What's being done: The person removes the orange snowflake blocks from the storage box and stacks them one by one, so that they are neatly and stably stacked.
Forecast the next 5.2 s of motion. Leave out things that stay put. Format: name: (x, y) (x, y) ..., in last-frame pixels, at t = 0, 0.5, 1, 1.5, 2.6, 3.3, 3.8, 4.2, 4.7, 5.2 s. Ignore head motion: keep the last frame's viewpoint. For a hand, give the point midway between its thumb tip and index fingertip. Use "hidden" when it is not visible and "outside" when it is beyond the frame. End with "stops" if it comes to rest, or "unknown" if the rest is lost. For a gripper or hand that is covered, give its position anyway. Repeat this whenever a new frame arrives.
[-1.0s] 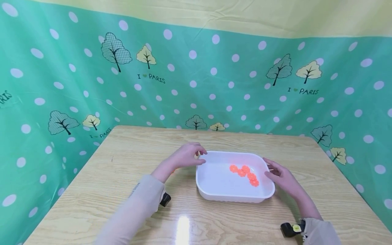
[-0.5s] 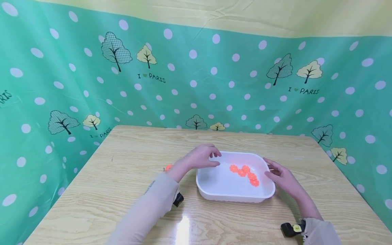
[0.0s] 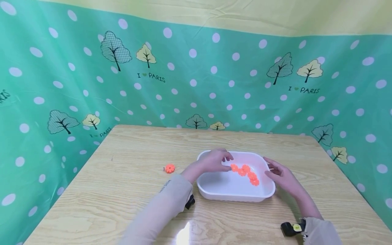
orange snowflake block: (234, 167) (234, 167) (234, 168) (232, 171) (232, 172) (225, 165) (219, 161) (213, 158) (204, 157) (194, 157)
left hand: (230, 166) (234, 171) (235, 173) (232, 176) (230, 175) (223, 169) (218, 164) (212, 161) (203, 160) (193, 160)

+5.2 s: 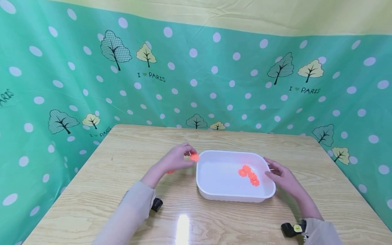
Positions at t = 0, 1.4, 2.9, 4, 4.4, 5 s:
orange snowflake block: (194, 157) (172, 163) (170, 168) stops
left hand: (193, 160) (172, 165) (172, 164) (202, 160) (216, 162) (233, 168)

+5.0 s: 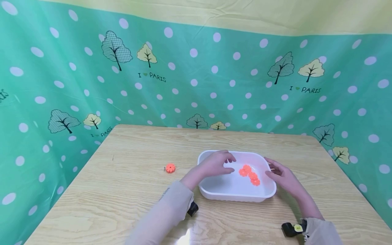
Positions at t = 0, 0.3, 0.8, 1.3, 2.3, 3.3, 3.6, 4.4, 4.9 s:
orange snowflake block: (253, 176) (253, 176) (253, 176) (253, 176) (252, 178) (250, 180) (249, 178) (251, 174) (242, 170)
left hand: (233, 167) (240, 170) (248, 174) (252, 177) (253, 182) (249, 184) (249, 183) (254, 178) (246, 174)

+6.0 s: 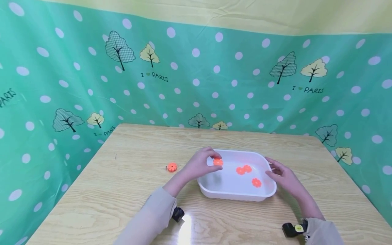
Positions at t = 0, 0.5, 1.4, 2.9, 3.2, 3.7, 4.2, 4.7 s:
orange snowflake block: (218, 162) (204, 158) (183, 158) (173, 164) stops
left hand: (220, 165) (205, 161) (184, 159) (172, 167) (173, 168) (173, 169) (173, 168) (182, 158)

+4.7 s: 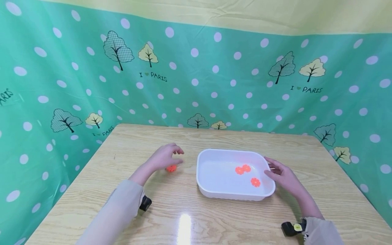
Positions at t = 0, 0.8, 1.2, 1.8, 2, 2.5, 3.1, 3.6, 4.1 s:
left hand: (181, 158) (210, 153) (227, 160) (241, 168) (244, 171) (251, 175) (253, 181) (254, 187) (251, 189)

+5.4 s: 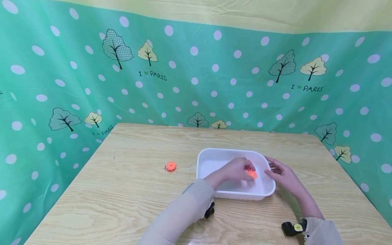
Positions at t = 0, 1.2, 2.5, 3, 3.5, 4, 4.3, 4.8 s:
orange snowflake block: (252, 174) (239, 165) (204, 157) (186, 156) (174, 160) (171, 164) stops
left hand: (254, 177) (240, 169) (204, 159) (186, 158) (174, 162) (169, 165) stops

